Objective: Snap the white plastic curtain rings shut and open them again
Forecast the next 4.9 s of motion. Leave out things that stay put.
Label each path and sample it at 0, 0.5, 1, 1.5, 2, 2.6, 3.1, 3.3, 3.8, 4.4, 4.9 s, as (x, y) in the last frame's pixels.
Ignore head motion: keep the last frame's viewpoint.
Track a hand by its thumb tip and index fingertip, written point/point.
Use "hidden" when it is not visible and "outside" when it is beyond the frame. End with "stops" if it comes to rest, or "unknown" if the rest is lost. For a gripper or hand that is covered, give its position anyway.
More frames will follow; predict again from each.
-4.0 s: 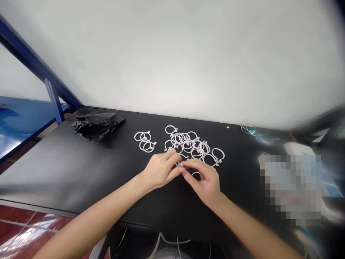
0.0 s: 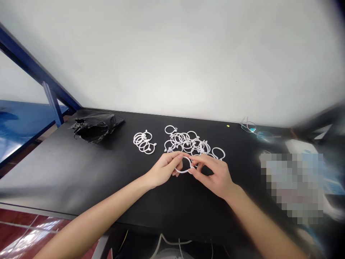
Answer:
white plastic curtain ring: (183, 165) (181, 172) (173, 159) (177, 159) (179, 160) (141, 138) (121, 150) stops
white plastic curtain ring: (218, 153) (218, 153) (218, 153) (218, 153) (218, 153) (221, 153) (206, 146) (190, 160) (184, 158) (182, 168) (167, 147)
left hand: (185, 153)/(191, 160) (181, 169)/(185, 173) (172, 154)/(174, 161) (175, 155)/(180, 159) (181, 160)/(181, 167) (148, 135)/(148, 136) (160, 138)/(159, 134) (189, 165)/(193, 157) (185, 158)/(179, 164) (185, 170)/(184, 172) (173, 150)/(169, 154)
right hand: (191, 169)/(188, 160) (184, 177)/(183, 178) (184, 169)/(183, 158) (183, 169)/(181, 159) (186, 168)/(181, 167) (224, 149)/(225, 151) (209, 148)/(207, 146) (196, 159)/(191, 155) (189, 169)/(190, 155) (185, 176)/(178, 170) (187, 173)/(187, 156)

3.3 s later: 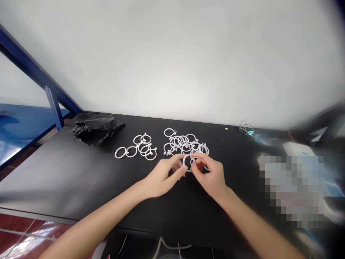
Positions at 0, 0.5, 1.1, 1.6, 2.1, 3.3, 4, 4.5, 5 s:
white plastic curtain ring: (188, 163) (182, 161) (180, 171) (166, 150) (146, 145) hidden hidden hidden hidden
white plastic curtain ring: hidden hidden hidden hidden hidden (184, 159) (185, 164) (183, 172) (182, 167)
left hand: (187, 168)/(191, 160) (184, 161)/(178, 167) (183, 173)/(183, 175) (171, 153)/(168, 157) (158, 140)/(155, 136) (175, 163)/(176, 164) (180, 156)/(189, 155) (190, 177)/(188, 170) (187, 175)/(185, 168)
right hand: (195, 162)/(190, 158) (187, 172)/(188, 158) (183, 178)/(177, 172) (185, 176)/(186, 159) (196, 165)/(193, 160) (196, 164)/(191, 163) (186, 172)/(181, 170) (190, 170)/(187, 172) (189, 167)/(188, 170)

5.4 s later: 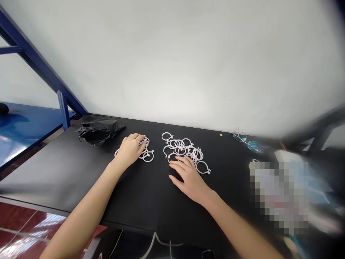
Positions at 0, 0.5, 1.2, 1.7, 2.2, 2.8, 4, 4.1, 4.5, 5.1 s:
white plastic curtain ring: hidden (174, 169) (173, 169) (169, 171) (168, 164) (152, 150) stops
white plastic curtain ring: (172, 158) (170, 160) (165, 155) (166, 155) (166, 155) (168, 165) (169, 166) (165, 157) (146, 146) hidden
left hand: (145, 141)/(145, 139) (165, 162)/(172, 162) (169, 162)/(172, 157) (168, 165)/(172, 172) (169, 162)/(170, 162) (158, 147)/(157, 150) (176, 172)/(175, 167) (169, 161)/(170, 156) (150, 144)/(153, 142) (175, 171)/(183, 164)
right hand: (172, 175)/(168, 167) (174, 174)/(171, 176) (176, 174)/(173, 175) (173, 176)/(173, 179) (174, 172)/(171, 166) (176, 170)/(169, 171) (177, 168)/(174, 165) (180, 165)/(178, 157) (190, 158)/(194, 164) (195, 155)/(193, 156)

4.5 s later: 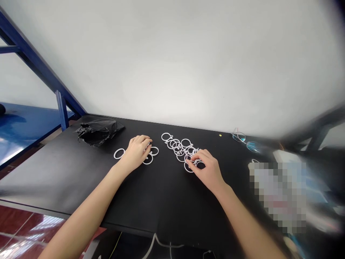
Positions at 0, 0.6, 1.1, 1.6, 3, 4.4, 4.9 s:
white plastic curtain ring: (190, 158) (190, 156) (177, 165) (176, 166) hidden hidden hidden
white plastic curtain ring: hidden hidden hidden hidden (196, 137) (152, 145) hidden
left hand: (150, 144)/(153, 142) (175, 172)/(183, 164) (181, 173)/(183, 159) (179, 172)/(183, 161) (165, 155)/(168, 141) (155, 144)/(155, 144) (159, 146)/(160, 134)
right hand: (190, 159)/(194, 164) (195, 156)/(193, 157) (180, 166)/(180, 163) (180, 167)/(177, 167) (198, 135)/(198, 137) (177, 137)/(175, 138) (171, 134)/(173, 138)

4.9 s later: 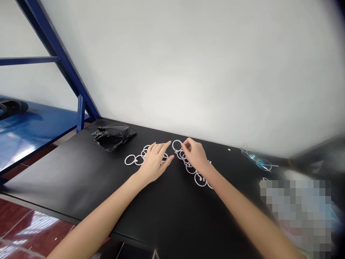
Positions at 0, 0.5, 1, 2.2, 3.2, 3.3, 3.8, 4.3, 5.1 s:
white plastic curtain ring: (177, 145) (185, 185) (184, 183) (161, 156) hidden hidden hidden hidden hidden
white plastic curtain ring: hidden (183, 153) (183, 153) (180, 154) (169, 148) (173, 145) (186, 174) (185, 178) (161, 153)
left hand: (172, 156)/(173, 144) (189, 177)/(187, 185) (187, 178)/(186, 185) (164, 155)/(163, 153) (166, 157)/(165, 158) (166, 157)/(165, 157) (190, 180)/(193, 169) (190, 183)/(191, 178) (166, 156)/(167, 150)
right hand: (183, 144)/(184, 149) (190, 187)/(188, 184) (189, 187)/(187, 187) (175, 151)/(177, 152) (173, 151)/(171, 154) (176, 148)/(175, 152) (185, 184)/(184, 186) (189, 176)/(188, 182) (186, 150)/(187, 152)

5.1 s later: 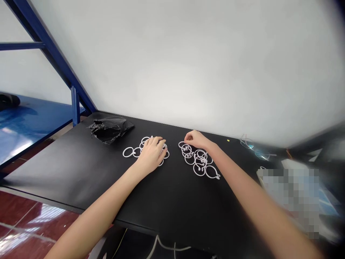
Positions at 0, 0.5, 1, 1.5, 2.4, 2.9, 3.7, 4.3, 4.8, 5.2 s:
white plastic curtain ring: (188, 145) (193, 151) (184, 164) (181, 176) (160, 145) hidden hidden hidden hidden hidden
white plastic curtain ring: (183, 145) (183, 145) (183, 145) (183, 145) (189, 144) (190, 168) (187, 167) (156, 145) hidden hidden
white plastic curtain ring: hidden hidden (188, 152) (188, 152) (188, 152) (188, 152) (188, 152) (187, 150) (195, 152) (190, 166)
left hand: (166, 148)/(167, 142) (182, 161)/(184, 147) (184, 155)/(187, 164) (181, 170)/(178, 181) (164, 143)/(161, 146) (190, 176)/(195, 161) (186, 173)/(188, 163) (160, 145)/(159, 141) (181, 160)/(183, 147) (189, 173)/(195, 159)
right hand: (186, 142)/(186, 143) (199, 152)/(196, 150) (190, 172)/(187, 168) (184, 182)/(178, 180) (191, 142)/(192, 145) (182, 169)/(183, 173) (193, 169)/(190, 168) (189, 147)/(184, 148) (202, 152)/(198, 153) (194, 166)/(195, 168)

